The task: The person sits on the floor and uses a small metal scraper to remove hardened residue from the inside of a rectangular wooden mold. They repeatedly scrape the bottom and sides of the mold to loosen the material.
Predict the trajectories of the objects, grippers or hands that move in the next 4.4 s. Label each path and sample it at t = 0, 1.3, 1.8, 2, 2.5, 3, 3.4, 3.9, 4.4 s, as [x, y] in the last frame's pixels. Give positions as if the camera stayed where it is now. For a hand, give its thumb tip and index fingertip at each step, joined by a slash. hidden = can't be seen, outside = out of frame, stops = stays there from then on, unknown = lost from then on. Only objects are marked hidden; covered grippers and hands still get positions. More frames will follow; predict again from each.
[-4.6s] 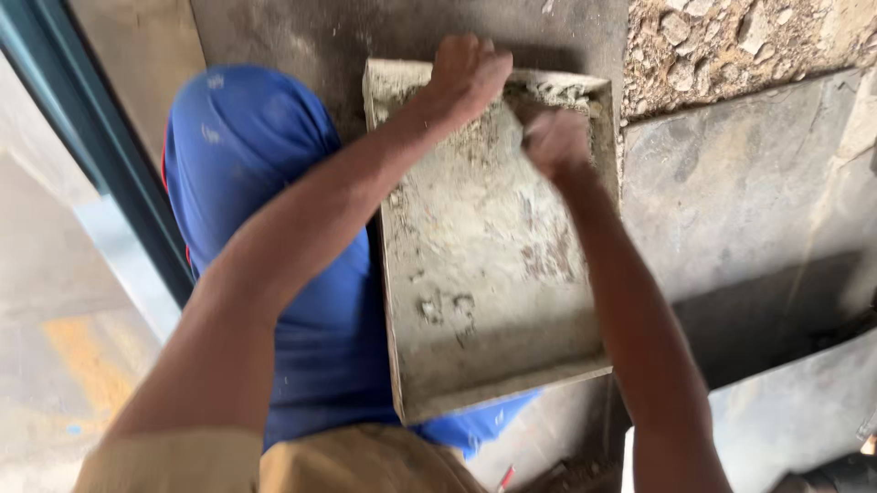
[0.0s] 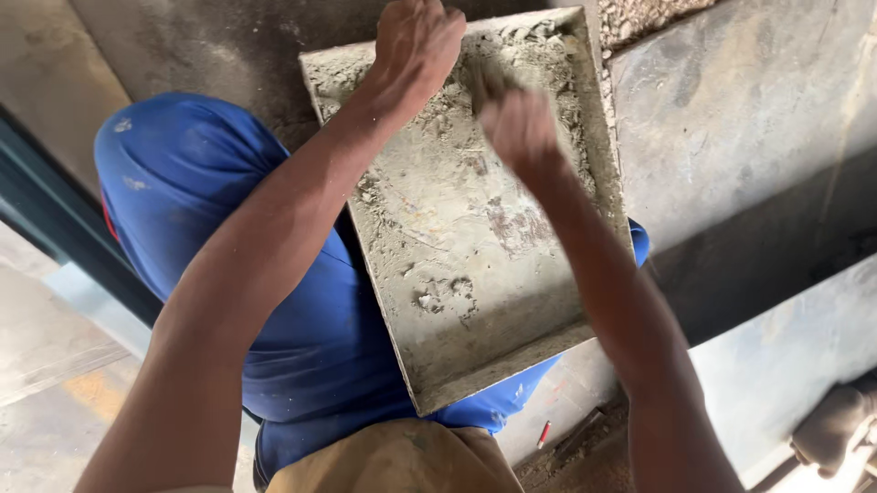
rectangular tray mold with grey residue: [463, 212] hidden hidden hidden [465, 210] [477, 202] [489, 207] [474, 139] [454, 90]

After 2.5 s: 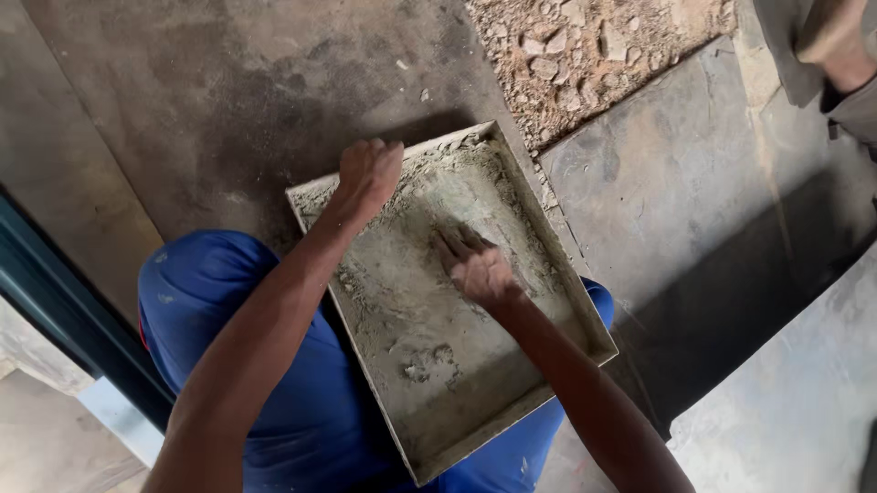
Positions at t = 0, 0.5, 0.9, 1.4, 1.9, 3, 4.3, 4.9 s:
rectangular tray mold with grey residue: [449, 294] [458, 285] [472, 289] [450, 234] [427, 197] [467, 276] [468, 288] [466, 285]
left hand: [392, 149]/[381, 164] [397, 144]/[388, 155] [400, 147]/[396, 162] [402, 138]/[395, 151] [400, 124]/[389, 138] [394, 143]/[390, 154] [408, 140]/[405, 159] [408, 133]/[401, 152]
right hand: [452, 243]/[445, 228] [430, 164]/[438, 174] [480, 277]/[476, 274] [447, 229]/[447, 219] [437, 181]/[425, 170] [460, 227]/[448, 215] [464, 230]/[444, 217] [456, 187]/[467, 196]

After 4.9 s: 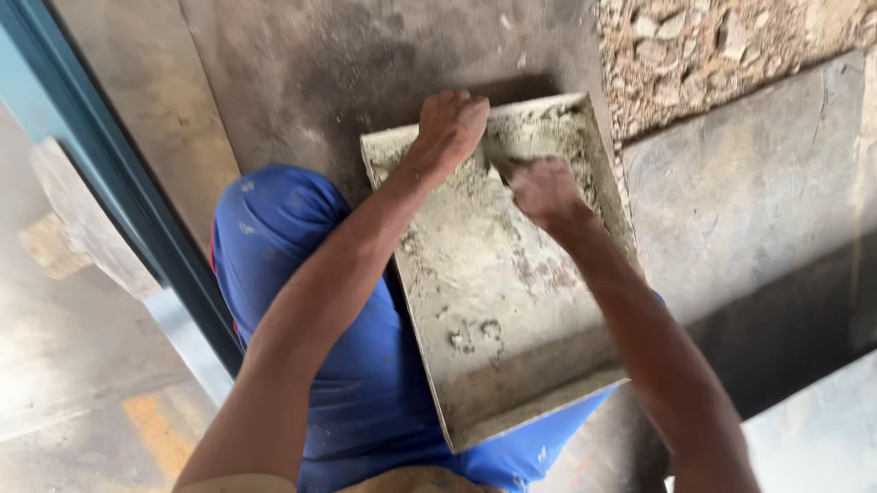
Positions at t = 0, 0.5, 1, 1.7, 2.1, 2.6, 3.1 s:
left hand: [486, 99]/[475, 118] [479, 96]/[474, 116] [494, 96]/[478, 107] [478, 93]/[474, 113] [476, 87]/[472, 105] [471, 96]/[481, 107] [461, 82]/[460, 103]
right hand: [524, 166]/[533, 177] [535, 191]/[518, 168] [495, 130]/[508, 151] [493, 175]/[491, 152] [511, 149]/[533, 163] [522, 162]/[520, 176] [526, 134]/[532, 147]

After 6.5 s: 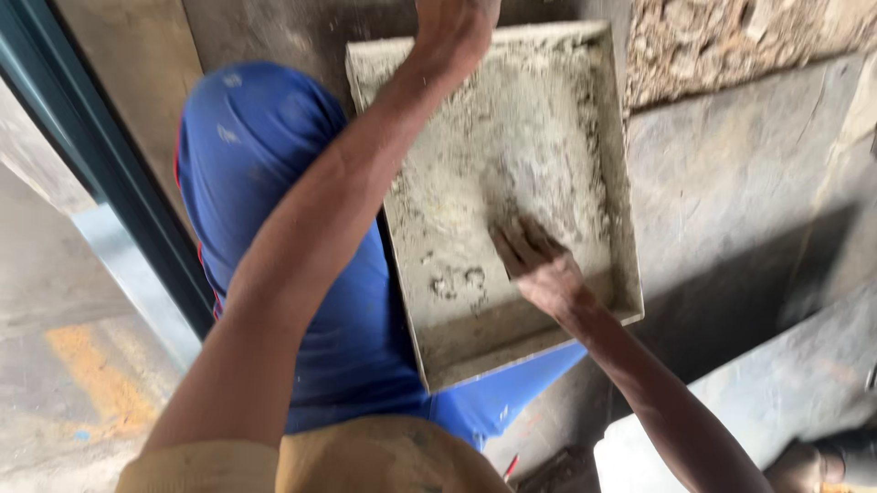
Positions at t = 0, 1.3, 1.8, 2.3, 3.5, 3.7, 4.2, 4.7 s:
right hand: [512, 247]/[497, 227] [491, 153]/[472, 135] [505, 266]/[493, 245] [511, 186]/[492, 164] [514, 203]/[502, 187] [515, 207]/[497, 184] [480, 71]/[483, 65] [536, 96]/[528, 91]

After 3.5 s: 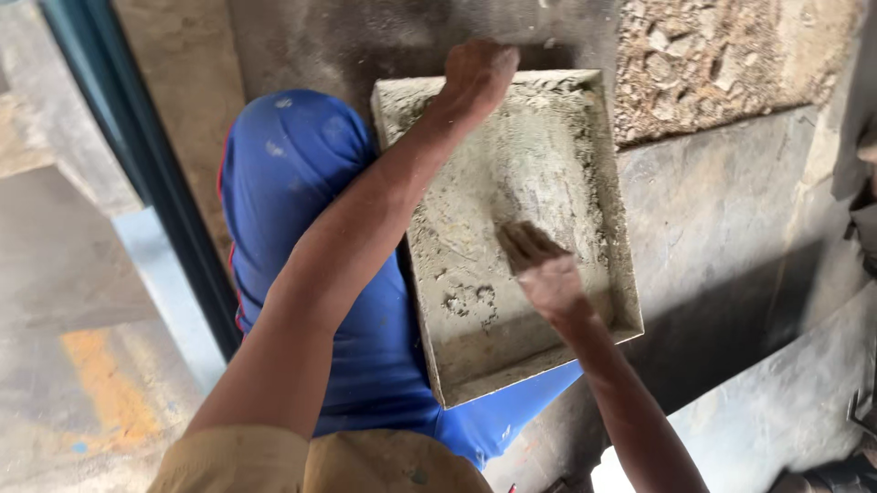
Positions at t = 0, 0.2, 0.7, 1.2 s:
left hand: [498, 52]/[497, 73] [507, 53]/[497, 70] [501, 36]/[500, 46] unknown
right hand: [513, 228]/[502, 212] [512, 233]/[496, 211] [484, 107]/[487, 102] [534, 130]/[527, 126]

